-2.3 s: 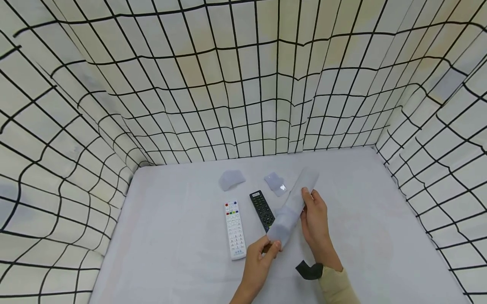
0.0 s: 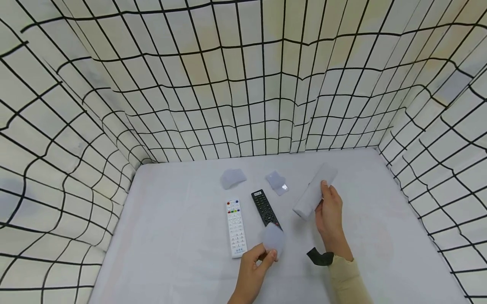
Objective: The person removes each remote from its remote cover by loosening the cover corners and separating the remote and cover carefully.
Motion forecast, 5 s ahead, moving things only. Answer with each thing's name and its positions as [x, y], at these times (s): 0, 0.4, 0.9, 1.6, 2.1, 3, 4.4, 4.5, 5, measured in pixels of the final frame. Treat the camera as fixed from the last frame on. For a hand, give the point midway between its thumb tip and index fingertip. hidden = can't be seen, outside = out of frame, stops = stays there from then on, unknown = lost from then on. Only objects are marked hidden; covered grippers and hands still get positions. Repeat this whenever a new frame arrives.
light grey remote control: [315, 191] [317, 197] [327, 214] [345, 227] [340, 228] stops
translucent plastic remote cover: [274, 239] [269, 233] [286, 213] [311, 177] [312, 174] [306, 181] stops
left hand: [268, 250] [266, 243] [285, 223] [310, 183] [309, 180] [302, 193] stops
right hand: [309, 180] [313, 186] [323, 200] [343, 212] [338, 213] [334, 214] stops

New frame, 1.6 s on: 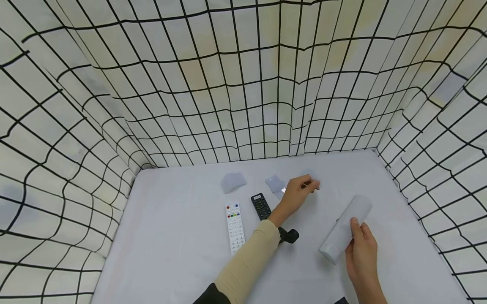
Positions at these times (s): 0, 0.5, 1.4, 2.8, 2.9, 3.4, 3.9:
light grey remote control: [345, 229] [339, 230] [337, 231] [336, 232] [336, 232] [336, 230] [336, 220]
translucent plastic remote cover: [310, 180] [310, 177] [305, 183] stops
left hand: [308, 185] [308, 182] [301, 196] [299, 198] [299, 196] [298, 199] [299, 209]
right hand: [342, 214] [337, 215] [333, 217] [332, 217] [332, 217] [332, 216] [327, 215]

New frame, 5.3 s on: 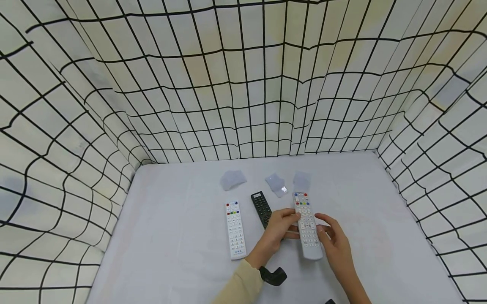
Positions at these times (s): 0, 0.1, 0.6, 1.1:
right hand: [307, 219] [305, 219] [305, 226] [303, 229]

